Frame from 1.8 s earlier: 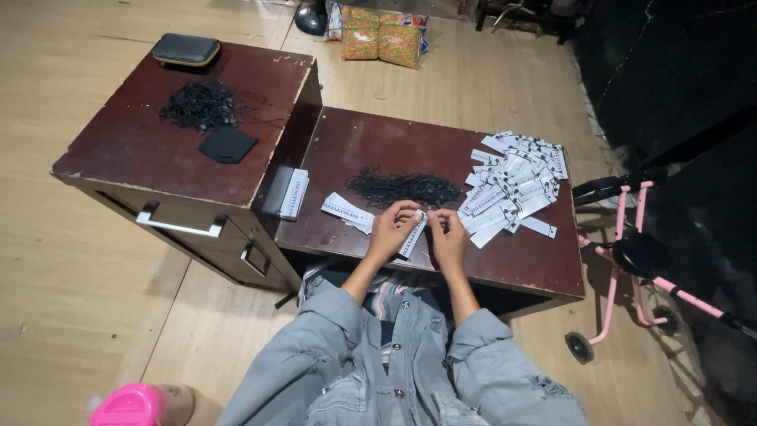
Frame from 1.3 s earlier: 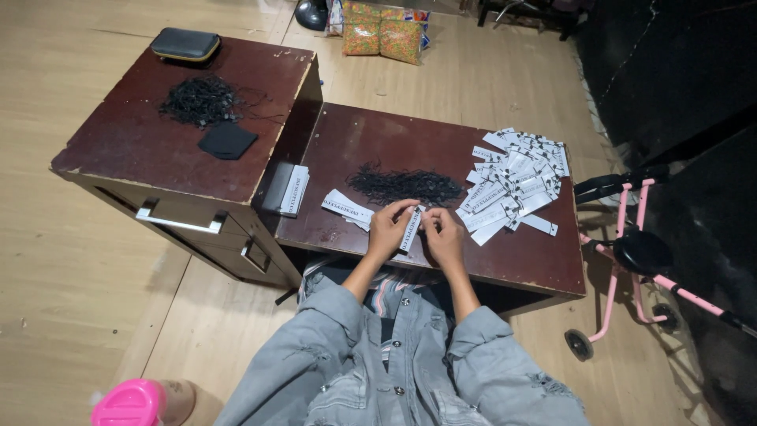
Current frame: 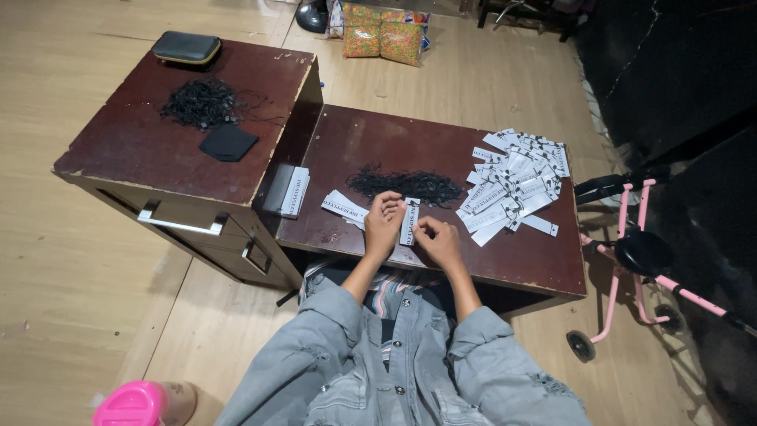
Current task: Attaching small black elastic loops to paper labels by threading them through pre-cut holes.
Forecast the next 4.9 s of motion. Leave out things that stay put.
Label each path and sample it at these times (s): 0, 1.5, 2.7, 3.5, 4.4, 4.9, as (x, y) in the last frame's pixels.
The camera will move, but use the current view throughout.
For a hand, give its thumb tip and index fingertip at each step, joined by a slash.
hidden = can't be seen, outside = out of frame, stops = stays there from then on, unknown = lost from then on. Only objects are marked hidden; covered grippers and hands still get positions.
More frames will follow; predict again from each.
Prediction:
white printed paper label: (409, 221) (480, 198) (491, 220) stops
small black elastic loop: (413, 204) (497, 194) hidden hidden hidden hidden
left hand: (404, 205)/(397, 195) (413, 211)/(406, 198) (412, 210)/(408, 200) (427, 221)/(425, 217) (399, 201)/(401, 203) (421, 211)/(424, 212)
right hand: (412, 228)/(413, 228) (460, 210)/(466, 203) (423, 221)/(426, 212) (432, 214)/(434, 216) (461, 211)/(463, 213) (426, 215)/(422, 207)

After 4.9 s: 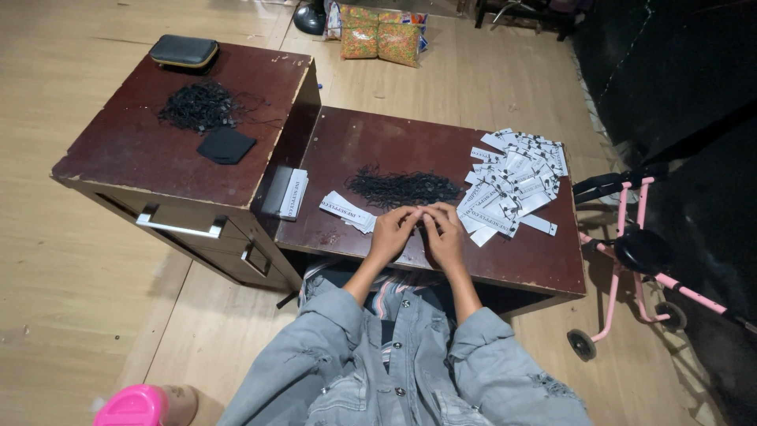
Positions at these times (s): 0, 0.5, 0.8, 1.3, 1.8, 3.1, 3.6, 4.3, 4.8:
white printed paper label: (347, 211) (347, 211) (347, 211) (347, 211) (347, 211) (387, 211) (418, 219) stops
small black elastic loop: (421, 211) (421, 214) (424, 211) (419, 214) (418, 211) (425, 214) (438, 213) (429, 213) (430, 212)
left hand: (419, 211)/(422, 213) (418, 212)/(421, 215) (416, 211)/(416, 214) (418, 212)/(414, 222) (409, 205)/(408, 200) (399, 222)/(397, 199) (422, 220)/(429, 206) (418, 224)/(424, 206) (418, 226)/(426, 206)
right hand: (425, 215)/(421, 207) (428, 214)/(428, 210) (434, 214)/(432, 208) (417, 221)/(418, 213) (424, 216)/(423, 212) (426, 216)/(427, 211) (443, 213)/(444, 211) (430, 216)/(431, 213) (429, 215)/(434, 214)

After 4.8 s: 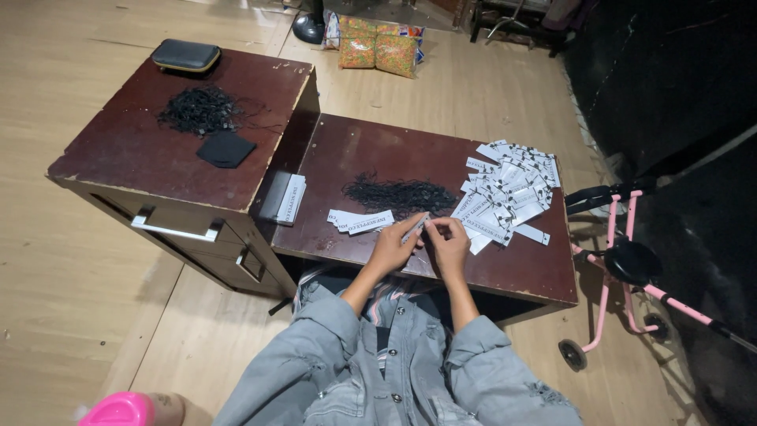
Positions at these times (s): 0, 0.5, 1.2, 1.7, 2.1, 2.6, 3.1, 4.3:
white printed paper label: (414, 230) (413, 227) (408, 226) (408, 229) (400, 224) (399, 224) (409, 231) (404, 227)
left hand: (416, 233)/(424, 213) (415, 227)/(425, 212) (412, 224)/(419, 212) (411, 227)/(418, 216) (406, 221)/(412, 211) (406, 221)/(408, 211) (417, 230)/(421, 223) (414, 229)/(415, 212)
right hand: (426, 223)/(431, 222) (424, 221)/(427, 216) (443, 216)/(444, 219) (445, 218)/(445, 219) (431, 219)/(431, 222) (417, 225)/(419, 223) (423, 228)/(427, 230) (425, 223)/(426, 225)

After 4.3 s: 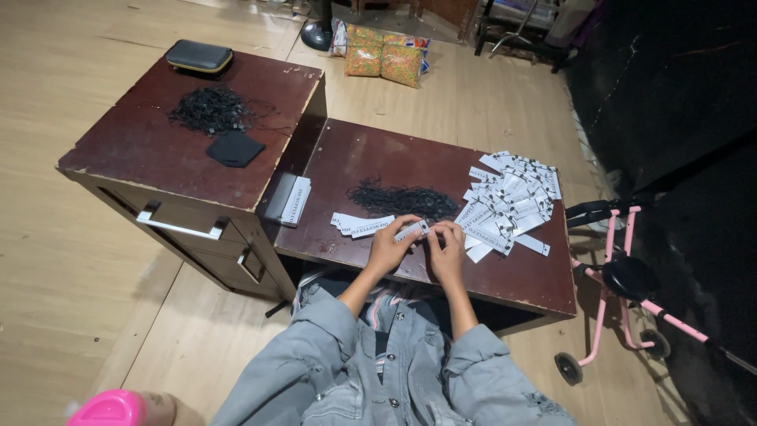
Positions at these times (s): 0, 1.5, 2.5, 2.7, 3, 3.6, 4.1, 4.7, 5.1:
left hand: (419, 235)/(421, 218) (424, 243)/(432, 236) (415, 229)/(418, 218) (420, 235)/(423, 224) (419, 234)/(423, 226) (420, 240)/(427, 231) (421, 240)/(427, 232) (417, 232)/(418, 223) (419, 230)/(420, 222)

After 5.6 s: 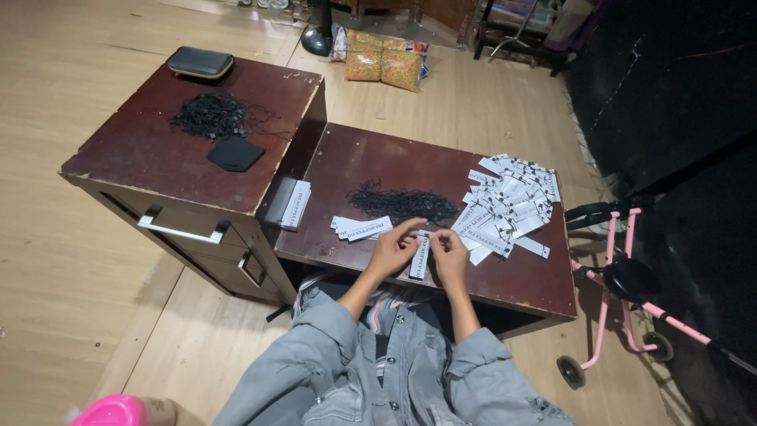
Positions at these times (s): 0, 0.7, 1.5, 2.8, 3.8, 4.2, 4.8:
right hand: (433, 234)/(435, 233) (423, 235)/(428, 238) (417, 237)/(418, 237) (429, 235)/(432, 235) stops

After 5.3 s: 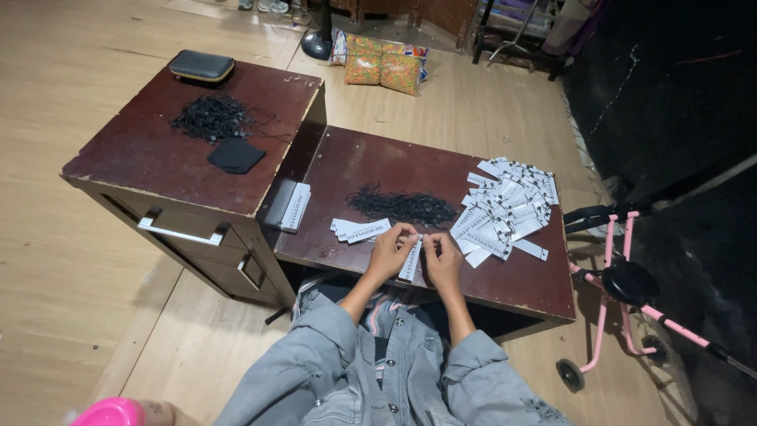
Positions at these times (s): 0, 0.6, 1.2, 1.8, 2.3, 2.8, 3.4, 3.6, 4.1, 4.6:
white printed paper label: (410, 258) (408, 252) (427, 233) (451, 216) (471, 221) stops
small black elastic loop: (420, 238) (414, 234) (434, 215) (458, 197) hidden hidden hidden hidden hidden hidden
right hand: (426, 236)/(428, 242) (408, 248)/(413, 249) (432, 235)/(429, 239) (452, 233)/(448, 231) (469, 234)/(471, 235) (424, 237)/(425, 235) (418, 242)/(424, 228) (420, 240)/(425, 229) (429, 239)/(435, 226) (424, 235)/(429, 234)

